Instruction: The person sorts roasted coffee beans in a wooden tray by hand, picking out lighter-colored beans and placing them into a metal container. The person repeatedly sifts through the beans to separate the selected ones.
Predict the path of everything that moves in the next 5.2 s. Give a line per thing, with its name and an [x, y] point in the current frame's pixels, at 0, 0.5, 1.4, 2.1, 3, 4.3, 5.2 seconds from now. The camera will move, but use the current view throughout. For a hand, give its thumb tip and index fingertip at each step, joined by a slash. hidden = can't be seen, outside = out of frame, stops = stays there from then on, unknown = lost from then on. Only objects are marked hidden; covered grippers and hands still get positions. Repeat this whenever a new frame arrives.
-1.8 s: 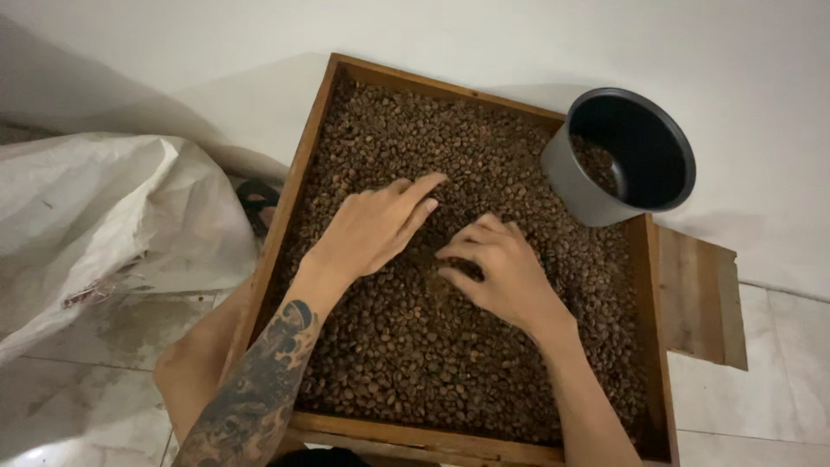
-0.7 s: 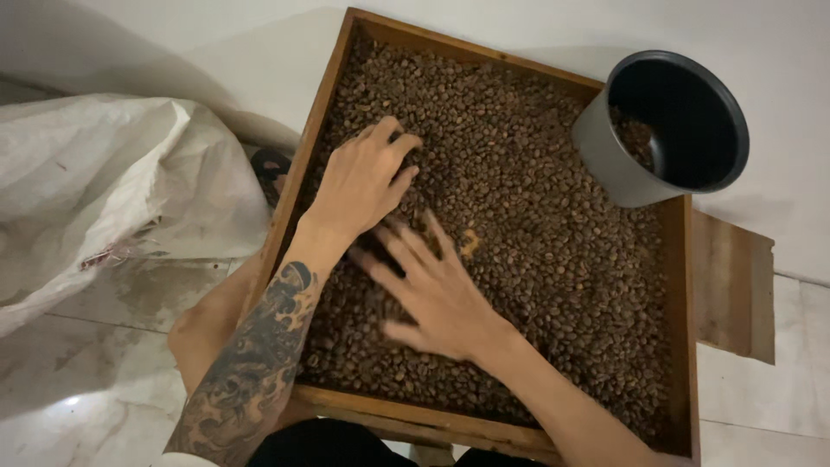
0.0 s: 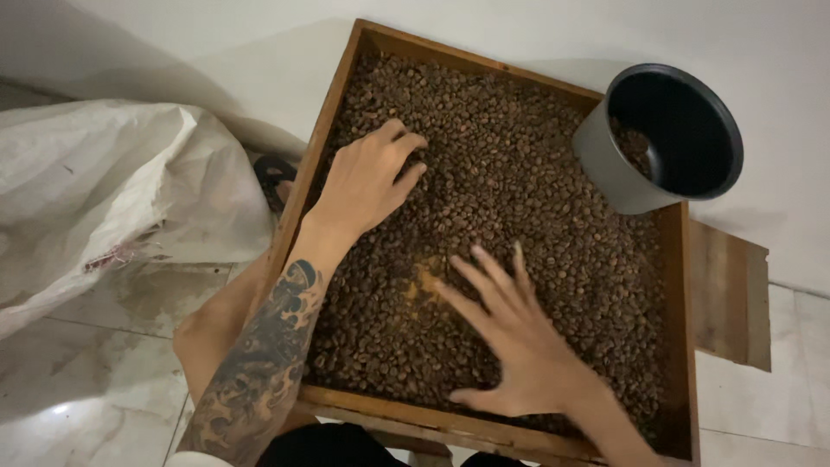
left hand: [422, 164]/[420, 143] [414, 169]/[415, 149] [415, 172]/[418, 154] [437, 227]/[443, 228] [436, 230]/[427, 229] [437, 212]/[438, 203] [448, 230]/[442, 218]
right hand: [440, 394]/[432, 280] [440, 246]/[448, 184] [428, 257]/[433, 248] [551, 215]/[543, 202] [521, 214]/[499, 220] [497, 244]/[486, 229] [558, 209]/[535, 208]

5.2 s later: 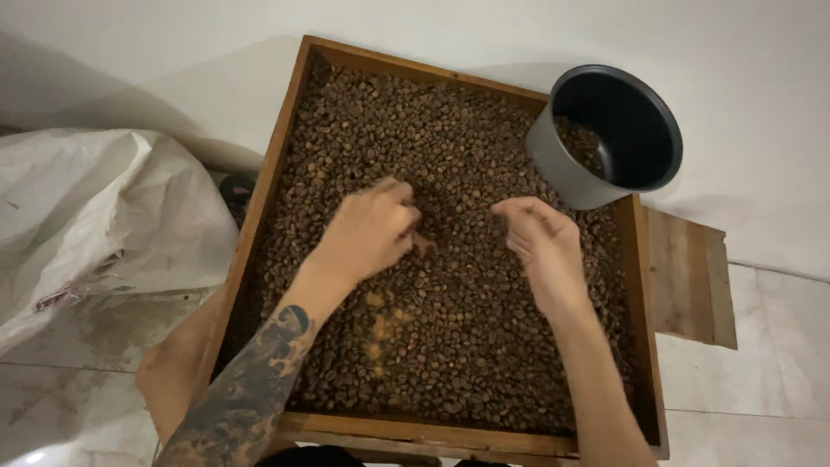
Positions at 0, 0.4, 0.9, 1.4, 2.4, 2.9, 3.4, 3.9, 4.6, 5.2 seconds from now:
pile of roasted coffee beans: [444, 253] [444, 252] [443, 254] [420, 249] [442, 253] stops
left hand: [408, 238]/[401, 227] [402, 220]/[398, 216] [425, 223]/[429, 212] [502, 305]/[520, 264] [455, 230]/[452, 212] [456, 247]/[465, 225] [483, 259]/[484, 244] [468, 258]/[476, 241] [472, 249]/[484, 226] [438, 194]/[456, 179]
right hand: [507, 211]/[487, 211] [450, 243]/[451, 229] [485, 230]/[473, 227] [670, 197]/[660, 184] [554, 294]/[539, 283] [627, 260]/[620, 247] [532, 254]/[526, 243] [624, 233]/[612, 239] [528, 199]/[510, 197] [493, 256]/[487, 264]

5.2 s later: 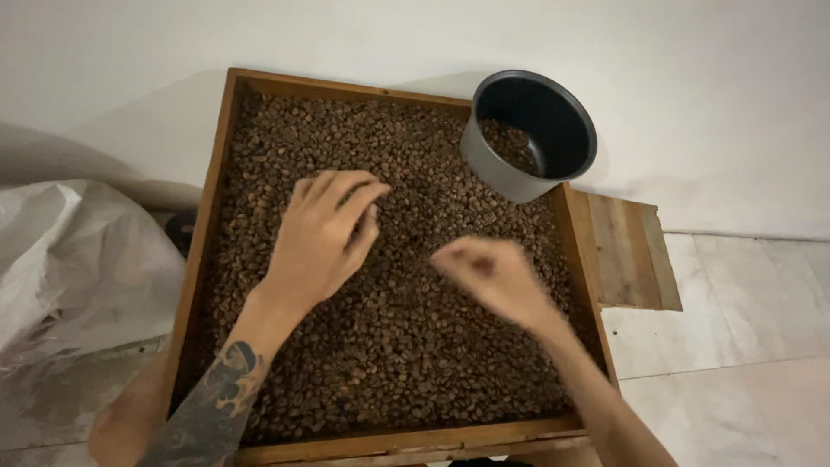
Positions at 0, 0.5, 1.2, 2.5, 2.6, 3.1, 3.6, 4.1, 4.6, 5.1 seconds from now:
left hand: [371, 209]/[387, 192] [381, 219]/[393, 200] [395, 240]/[398, 227] [388, 274]/[386, 268] [397, 301]/[396, 281] [398, 257]/[396, 242] [507, 395]/[524, 372] [425, 263]/[424, 242] [443, 289]/[441, 258] [381, 248]/[383, 228]
right hand: [433, 260]/[430, 268] [470, 240]/[467, 233] [512, 214]/[500, 222] [455, 250]/[448, 264] [451, 256]/[448, 265] [439, 279]/[473, 287] [493, 223]/[524, 250] [497, 225]/[517, 249] [474, 268]/[470, 265] [475, 263]/[473, 260]

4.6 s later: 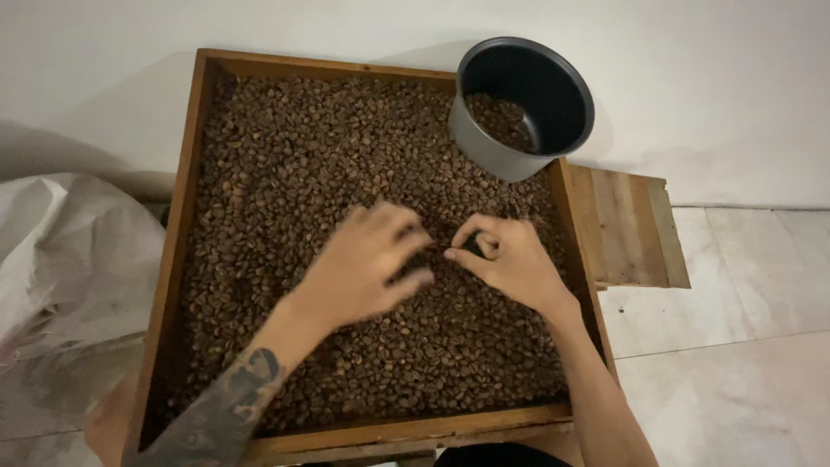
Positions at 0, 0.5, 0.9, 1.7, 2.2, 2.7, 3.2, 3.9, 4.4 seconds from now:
left hand: [425, 276]/[423, 243] [360, 235]/[361, 213] [442, 368]/[455, 301] [344, 214]/[350, 209] [371, 249]/[379, 201] [363, 233]/[367, 206] [376, 239]/[379, 214] [411, 287]/[409, 277] [380, 257]/[373, 246]
right hand: [457, 253]/[453, 250] [459, 248]/[456, 245] [458, 240]/[456, 240] [461, 242]/[457, 241] [450, 256]/[448, 251] [441, 283]/[433, 273] [434, 297]/[428, 285] [433, 295]/[431, 296] [466, 250]/[458, 246]

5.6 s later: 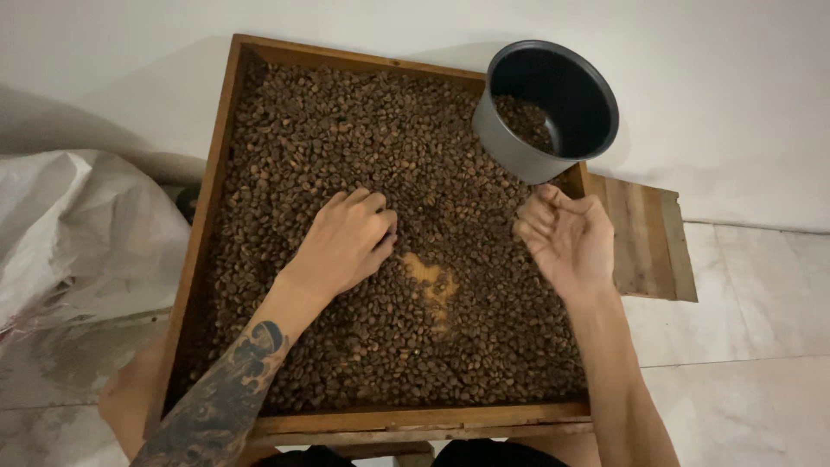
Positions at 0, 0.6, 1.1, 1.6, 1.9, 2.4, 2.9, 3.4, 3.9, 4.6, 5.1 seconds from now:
left hand: [389, 236]/[387, 228] [392, 234]/[384, 229] [392, 242]/[384, 229] [395, 239]/[391, 228] [392, 225]/[388, 219] [401, 232]/[402, 205] [411, 220]/[400, 222] [401, 234]/[401, 228] [412, 229]/[406, 225] stops
right hand: [561, 205]/[553, 201] [639, 86]/[670, 57] [533, 176]/[519, 178] [481, 230]/[469, 206] [460, 252]/[416, 262] [471, 237]/[459, 228] [458, 248]/[445, 242] [459, 251]/[448, 243] stops

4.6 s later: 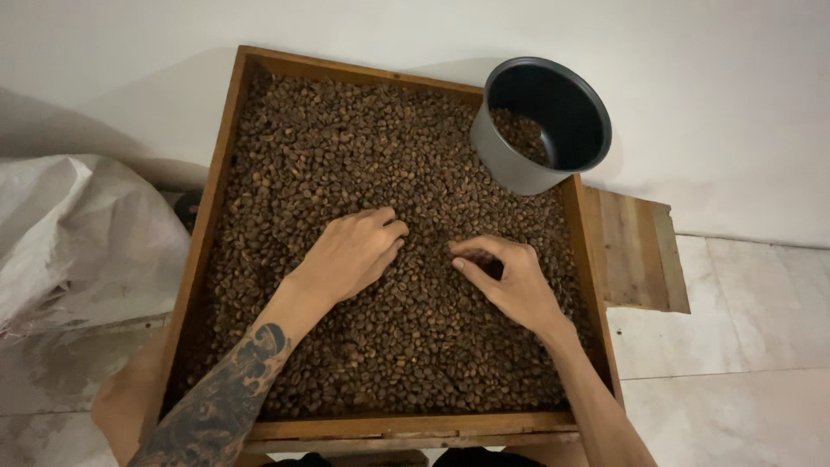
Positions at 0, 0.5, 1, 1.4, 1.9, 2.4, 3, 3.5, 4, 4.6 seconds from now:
left hand: [407, 240]/[401, 237] [408, 239]/[400, 232] [408, 237]/[402, 231] [407, 243]/[400, 234] [397, 247]/[397, 238] [394, 249]/[397, 241] [389, 251]/[396, 240] [382, 254]/[396, 238] [377, 256]/[394, 243] [375, 259]/[394, 244]

